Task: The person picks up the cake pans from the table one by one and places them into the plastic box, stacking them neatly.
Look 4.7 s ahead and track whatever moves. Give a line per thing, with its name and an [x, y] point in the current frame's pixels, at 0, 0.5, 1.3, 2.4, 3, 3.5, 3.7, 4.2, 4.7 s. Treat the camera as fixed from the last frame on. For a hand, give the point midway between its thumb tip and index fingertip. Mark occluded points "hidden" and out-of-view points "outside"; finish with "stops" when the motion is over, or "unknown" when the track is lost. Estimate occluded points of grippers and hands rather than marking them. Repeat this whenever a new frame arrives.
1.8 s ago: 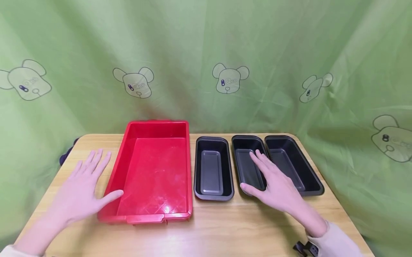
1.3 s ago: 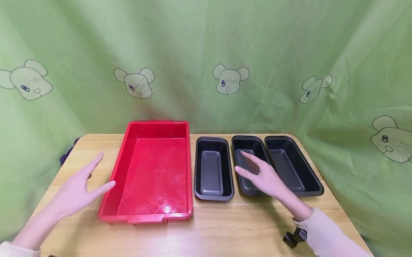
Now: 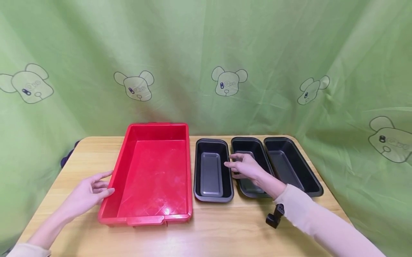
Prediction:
black loaf cake pan: [213, 170] [211, 170] [209, 170] [211, 169] [214, 164] [218, 155] [217, 152] [204, 147] [184, 148]
right hand: [236, 159] [235, 161] [230, 161] [233, 159] [238, 152] [243, 145] [241, 141] [230, 136] [211, 138]

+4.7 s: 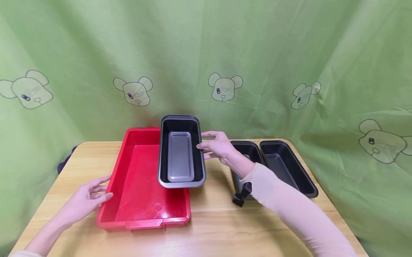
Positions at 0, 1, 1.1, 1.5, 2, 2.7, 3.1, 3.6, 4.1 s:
black loaf cake pan: [182, 151] [156, 159] [154, 160] [148, 163] [142, 167] [141, 173] stops
right hand: [208, 141] [184, 148] [182, 149] [176, 152] [171, 155] [169, 159] [169, 162] [174, 154] [192, 147]

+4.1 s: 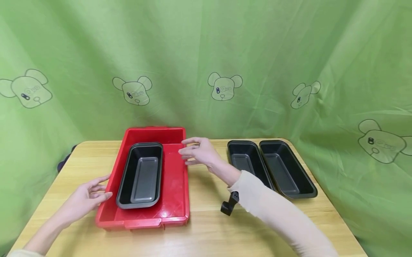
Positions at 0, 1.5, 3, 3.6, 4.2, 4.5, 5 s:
black loaf cake pan: [249, 168] [249, 168] [238, 170] [236, 169] [236, 169] [235, 170] [240, 171]
right hand: [191, 147] [268, 149] [262, 158] [257, 162] [257, 162] [257, 163] [262, 162]

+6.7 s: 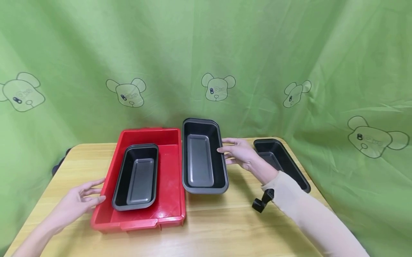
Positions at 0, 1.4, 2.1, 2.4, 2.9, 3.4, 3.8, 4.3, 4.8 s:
black loaf cake pan: [204, 156] [162, 160] [147, 163] [143, 165] [139, 169] [136, 174] stops
right hand: [228, 145] [189, 150] [176, 151] [172, 152] [168, 154] [164, 159] [164, 160] [164, 159] [171, 154]

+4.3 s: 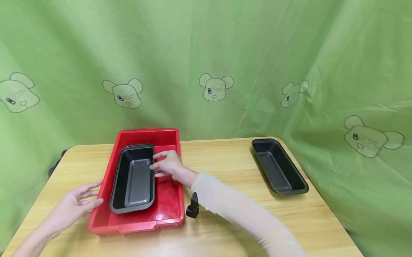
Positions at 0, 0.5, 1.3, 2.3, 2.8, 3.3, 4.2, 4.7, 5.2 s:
right hand: [162, 160] [169, 155] [210, 147] [271, 151] [290, 152] [302, 152] [299, 159] [299, 160] [295, 163]

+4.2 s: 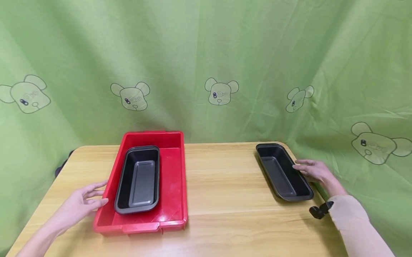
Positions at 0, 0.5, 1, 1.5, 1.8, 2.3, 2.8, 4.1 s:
black loaf cake pan: [283, 172] [283, 172] [277, 172] [273, 172] [269, 171] [262, 170] [256, 170] [235, 164]
right hand: [303, 164] [303, 165] [298, 168] [293, 170] [290, 170] [283, 170] [277, 170] [258, 162]

